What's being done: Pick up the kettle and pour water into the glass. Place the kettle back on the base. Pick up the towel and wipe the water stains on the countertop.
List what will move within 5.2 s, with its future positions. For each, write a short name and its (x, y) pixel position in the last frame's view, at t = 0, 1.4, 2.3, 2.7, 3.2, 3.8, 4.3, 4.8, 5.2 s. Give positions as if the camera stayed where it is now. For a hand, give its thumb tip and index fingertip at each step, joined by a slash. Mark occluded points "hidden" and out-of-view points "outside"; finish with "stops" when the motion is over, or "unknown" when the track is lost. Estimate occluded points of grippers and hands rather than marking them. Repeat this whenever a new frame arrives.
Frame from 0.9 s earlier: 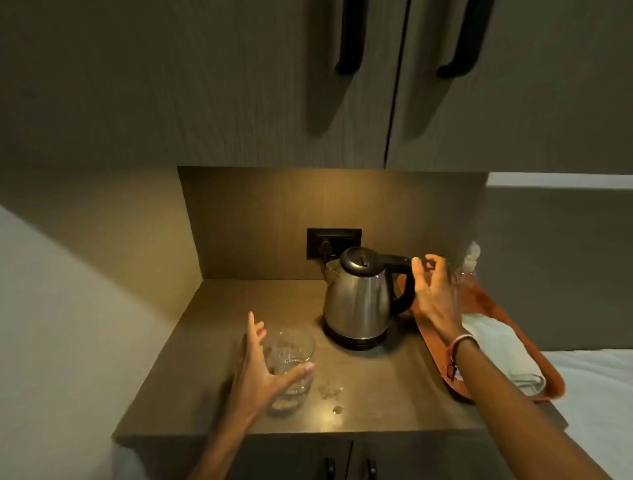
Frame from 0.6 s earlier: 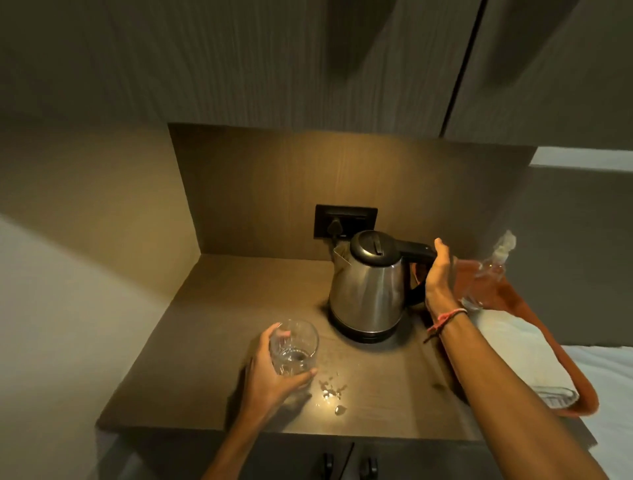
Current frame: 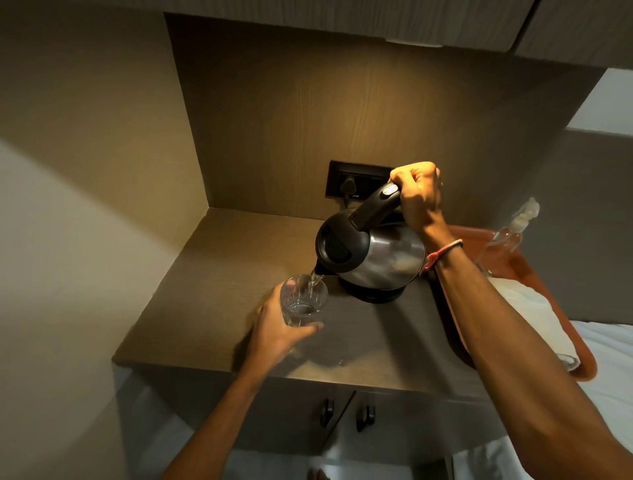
folded white towel: (534, 319) (534, 319) (534, 319) (534, 319) (534, 319) (534, 319) (527, 325) (525, 299) (490, 306)
left hand: (323, 326)/(294, 282) (323, 328)/(297, 286) (350, 268)/(330, 210) (376, 243)/(366, 199) (370, 241)/(367, 201) (463, 241)/(442, 168) (516, 302)/(486, 295) (516, 310)/(499, 290) (378, 293)/(332, 229)
right hand: (395, 174)/(390, 187) (373, 152)/(373, 165) (437, 191)/(432, 205) (460, 209)/(451, 218) (458, 212)/(450, 220) (491, 244)/(522, 203) (543, 323)/(558, 318) (544, 302)/(525, 286) (488, 322)/(508, 286)

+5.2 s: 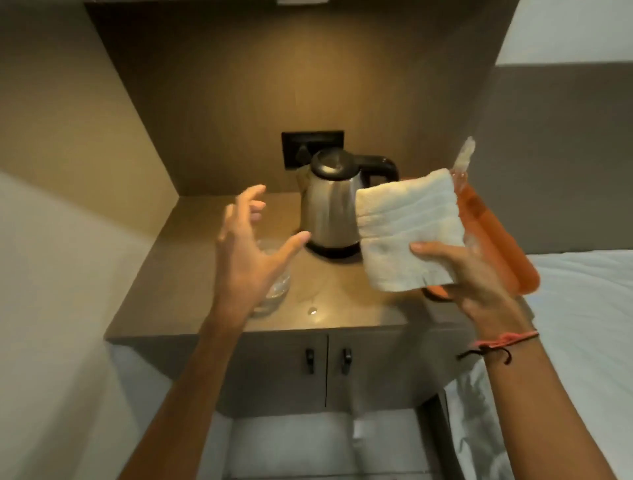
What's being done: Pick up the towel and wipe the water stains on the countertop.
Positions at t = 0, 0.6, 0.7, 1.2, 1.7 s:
clear drinking glass: (271, 283) (241, 268) (214, 266) (157, 238) (211, 248)
folded white towel: (410, 231) (356, 282) (341, 284) (252, 257) (313, 287)
left hand: (309, 233)/(264, 185) (261, 285)/(237, 250) (236, 283)/(210, 247) (171, 250)/(151, 214) (228, 264)/(209, 228)
right hand: (413, 246)/(423, 210) (344, 313)/(358, 271) (320, 317)/(341, 273) (240, 283)/(248, 252) (323, 301)/(319, 294)

